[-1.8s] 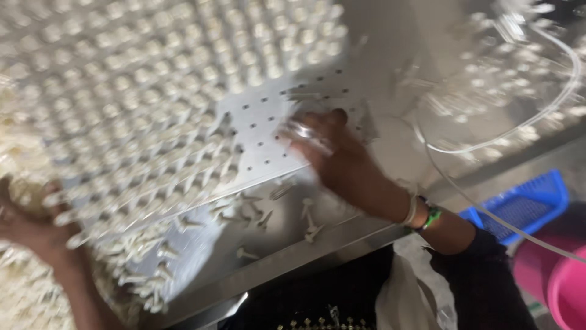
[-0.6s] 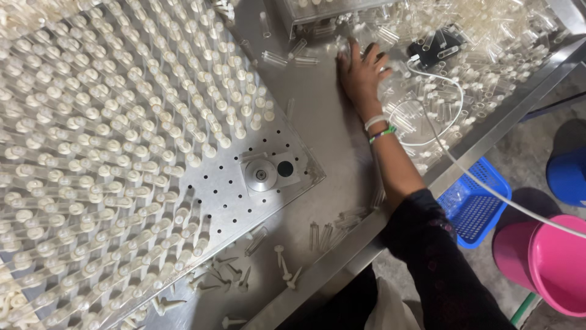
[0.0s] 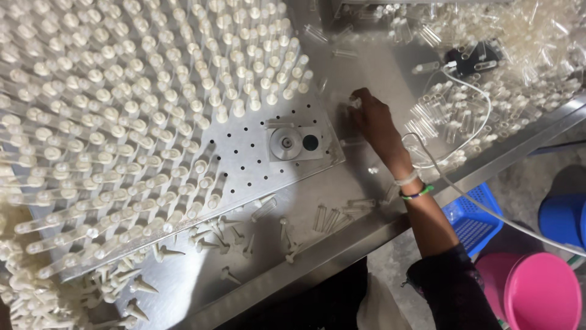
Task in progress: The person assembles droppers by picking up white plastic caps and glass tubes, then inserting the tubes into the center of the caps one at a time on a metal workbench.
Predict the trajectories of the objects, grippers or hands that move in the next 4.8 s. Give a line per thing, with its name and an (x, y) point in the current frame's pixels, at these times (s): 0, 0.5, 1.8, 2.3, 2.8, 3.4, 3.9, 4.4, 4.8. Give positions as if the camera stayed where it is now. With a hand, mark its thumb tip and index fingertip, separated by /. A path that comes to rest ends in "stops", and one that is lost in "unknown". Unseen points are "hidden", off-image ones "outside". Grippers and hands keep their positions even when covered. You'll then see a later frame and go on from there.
bunch of white plastic caps: hidden (250, 269) (263, 249) (260, 254) (277, 249) (271, 253) (270, 247) (271, 250) (266, 251)
clear glass tube: hidden hidden (312, 174) (276, 228) (213, 165) (202, 153) stops
white plastic cap: hidden hidden (283, 231) (276, 233) (211, 165) (205, 155) stops
clear glass tube: hidden hidden hidden hidden hidden (302, 122) (310, 152) (323, 175) (271, 232)
left hand: (104, 269)/(98, 255) (258, 287)/(261, 269) (275, 244)/(282, 238) (269, 247)/(274, 235) (255, 227)/(283, 225) (270, 233)/(282, 221) (269, 234)/(281, 218) (281, 240)/(287, 229) (276, 241)/(276, 236)
right hand: (349, 109)/(355, 92) (292, 127)/(284, 107) (317, 172)/(312, 160) (294, 220)/(282, 221) (236, 167)/(218, 162) (313, 119)/(307, 114) (325, 155)/(320, 148) (316, 174)/(311, 160) (295, 229)/(282, 232)

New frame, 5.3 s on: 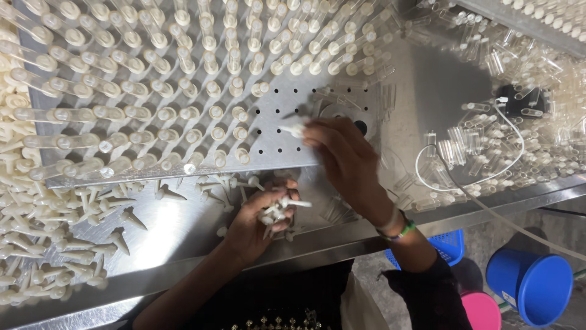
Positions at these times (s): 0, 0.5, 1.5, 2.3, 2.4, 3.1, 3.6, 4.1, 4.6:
bunch of white plastic caps: (277, 213) (279, 212) (284, 202) (283, 202) (280, 202) (278, 208) (277, 213) (279, 209) (286, 209)
clear glass tube: (309, 132) (260, 106) stops
white plastic cap: (295, 131) (257, 108) stops
clear glass tube: hidden hidden (363, 129) (300, 192) (297, 193) (263, 132) stops
white plastic cap: hidden hidden (291, 194) (293, 196) (290, 196) (256, 129) stops
clear glass tube: hidden hidden hidden hidden hidden hidden (343, 90) (400, 96) (363, 129)
white plastic cap: hidden hidden hidden hidden hidden hidden (282, 194) (279, 194) (289, 204)
left hand: (280, 191)/(295, 184) (284, 199)/(295, 191) (295, 203)/(301, 189) (281, 208)/(291, 190) (282, 204)/(290, 194) (282, 191)/(292, 181) (293, 201)/(300, 194) (293, 197)/(297, 211) (292, 209)/(292, 195)
right hand: (311, 142)/(309, 132) (325, 101)/(311, 89) (362, 138)/(363, 123) (317, 190)/(303, 185) (309, 189)/(303, 183) (269, 145)/(258, 126) (351, 90)/(343, 78) (387, 108)/(393, 83) (360, 137)/(362, 125)

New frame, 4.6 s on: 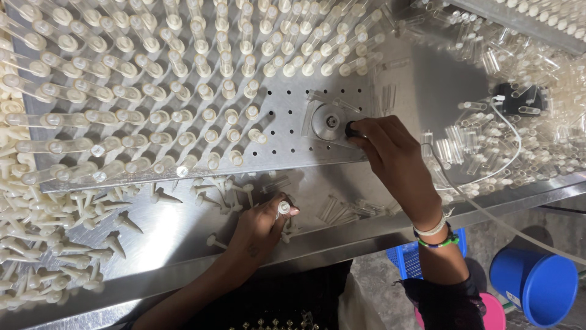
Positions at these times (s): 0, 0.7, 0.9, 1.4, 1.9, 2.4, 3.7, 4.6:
clear glass tube: (354, 131) (280, 202) (278, 203) (277, 147) (267, 155) stops
white plastic cap: (284, 207) (275, 203) (273, 205) (271, 147) (263, 149) stops
clear glass tube: hidden hidden hidden hidden hidden hidden (376, 89) (388, 94)
left hand: (288, 212)/(289, 198) (281, 209)/(280, 188) (277, 210)/(276, 189) outside unknown
right hand: (354, 139)/(355, 127) (294, 217)/(281, 209) (299, 207)/(283, 206) (297, 163)/(274, 146) (379, 148)/(390, 120) (363, 76)/(379, 39) (365, 87)/(380, 87) (379, 94)/(388, 74)

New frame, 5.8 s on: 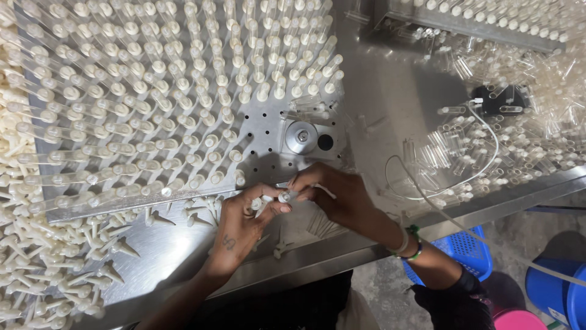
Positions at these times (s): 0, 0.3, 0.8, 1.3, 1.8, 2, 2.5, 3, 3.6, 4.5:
bunch of white plastic caps: (263, 205) (265, 212) (276, 229) (277, 231) (276, 226) (275, 227) (273, 219) (272, 212) (268, 217) (287, 230)
clear glass tube: (307, 190) (290, 197) (272, 126) (255, 104) (251, 97) (250, 108) (251, 115) stops
white plastic cap: (285, 197) (283, 200) (264, 126) (258, 121) (252, 116) (250, 115) (248, 119) stops
clear glass tube: hidden hidden hidden hidden hidden hidden (341, 115) (329, 140) (289, 195) (246, 135)
white plastic cap: hidden hidden hidden hidden hidden hidden (281, 204) (285, 200) (284, 201) (246, 136)
left hand: (284, 208)/(281, 197) (272, 212)/(278, 196) (275, 192)/(293, 207) (285, 210)/(300, 208) (285, 201)/(296, 200) (281, 196)/(298, 203) (283, 203)/(294, 193) (276, 221)/(290, 201) (275, 228)/(291, 204) (297, 230)/(305, 211)
right hand: (305, 190)/(300, 183) (298, 195)/(292, 192) (286, 135)/(272, 122) (278, 121)/(256, 104) (277, 119)/(252, 96) (274, 125)/(250, 109) (353, 124)/(347, 104) (337, 152)/(334, 141) (302, 199)/(295, 192) (274, 149)/(252, 137)

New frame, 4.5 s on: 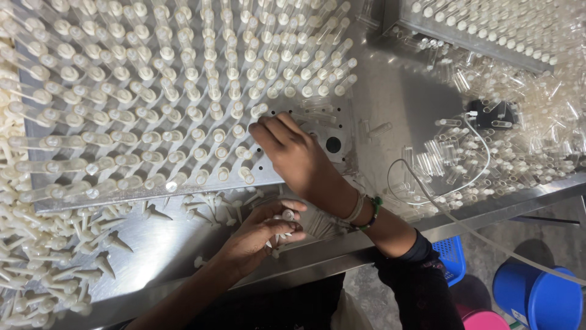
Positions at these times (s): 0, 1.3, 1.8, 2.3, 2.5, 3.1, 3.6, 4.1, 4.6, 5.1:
bunch of white plastic caps: (284, 227) (278, 210) (283, 215) (280, 216) (282, 217) (285, 224) (287, 229) (277, 239) (275, 234) (275, 219)
clear glass tube: hidden (334, 146) (320, 180) (294, 206) (295, 211) (304, 163) (262, 149) (264, 155) stops
white plastic cap: hidden (290, 192) (289, 208) (288, 211) (289, 213) (292, 164) (257, 149) stops
clear glass tube: hidden hidden hidden hidden hidden hidden hidden (337, 119) (344, 149) (339, 148)
left hand: (294, 229)/(302, 209) (294, 213)/(301, 207) (288, 224)/(296, 210) (279, 228)/(290, 196) (282, 233)/(281, 181) (298, 214)/(303, 207) (296, 219)/(305, 213) (292, 204)/(303, 205) (290, 206)/(298, 201) (297, 213)/(294, 212)
right hand: (279, 146)/(258, 133) (339, 159)/(338, 147) (329, 177)/(324, 165) (310, 206)/(300, 198) (307, 210)/(298, 202) (320, 166)/(312, 156) (282, 155)/(262, 144) (341, 124)/(339, 110) (354, 153)/(353, 141) (339, 156)/(338, 142)

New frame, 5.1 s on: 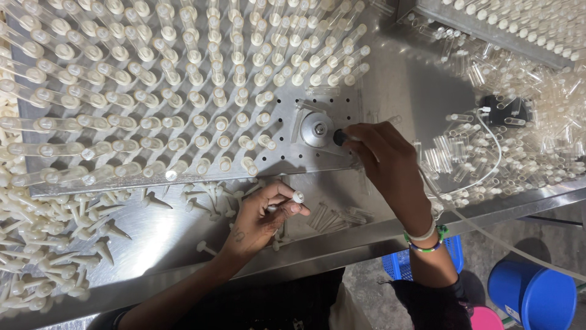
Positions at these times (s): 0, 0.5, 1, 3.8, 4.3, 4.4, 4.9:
clear glass tube: (346, 138) (307, 187) (308, 199) (275, 154) stops
white plastic cap: (299, 197) (295, 192) (300, 198) (270, 152) stops
right hand: (348, 147)/(349, 132) (327, 186)/(313, 180) (324, 198)/(316, 198) (386, 114)/(381, 91) (380, 121)/(376, 114) (369, 129)/(365, 113) (380, 118)/(382, 112)

